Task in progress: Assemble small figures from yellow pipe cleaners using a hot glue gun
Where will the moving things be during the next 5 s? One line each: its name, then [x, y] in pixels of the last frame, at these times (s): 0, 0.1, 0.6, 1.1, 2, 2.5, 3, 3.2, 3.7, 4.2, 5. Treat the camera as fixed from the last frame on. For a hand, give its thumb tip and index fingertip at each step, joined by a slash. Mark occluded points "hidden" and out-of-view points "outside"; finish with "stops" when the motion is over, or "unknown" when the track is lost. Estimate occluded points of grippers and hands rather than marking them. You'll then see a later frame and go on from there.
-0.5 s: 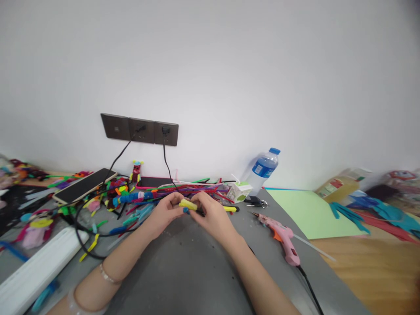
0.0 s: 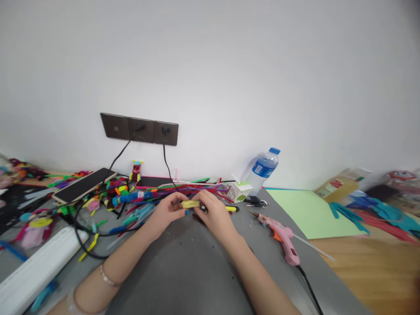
small folded yellow pipe cleaner piece: [190, 204] [190, 204] [188, 200] [190, 206] [195, 225] [194, 228] [193, 226] [193, 225] [193, 225] [193, 234] [191, 237]
red pipe cleaner: hidden hidden hidden hidden hidden hidden [217, 163] [226, 166] [221, 171] [231, 182] [226, 183]
purple pipe cleaner: hidden hidden hidden hidden hidden hidden [213, 147] [222, 153] [207, 187] stops
left hand: [190, 211]/[186, 201] [190, 211]/[187, 201] [188, 203]/[184, 203] [195, 213]/[190, 210] [198, 232]/[199, 229] [197, 235]/[200, 229] [199, 229]/[200, 229] [198, 230]/[199, 229] [197, 229]/[198, 228] [194, 240]/[200, 228] [192, 217]/[197, 217]
right hand: [198, 205]/[193, 206] [198, 205]/[193, 206] [195, 204]/[192, 195] [195, 202]/[192, 198] [227, 186]/[223, 182] [211, 198]/[202, 198] [225, 186]/[215, 178] [232, 182]/[228, 175] [229, 182]/[231, 174] [229, 177]/[232, 187] [196, 195]/[196, 197]

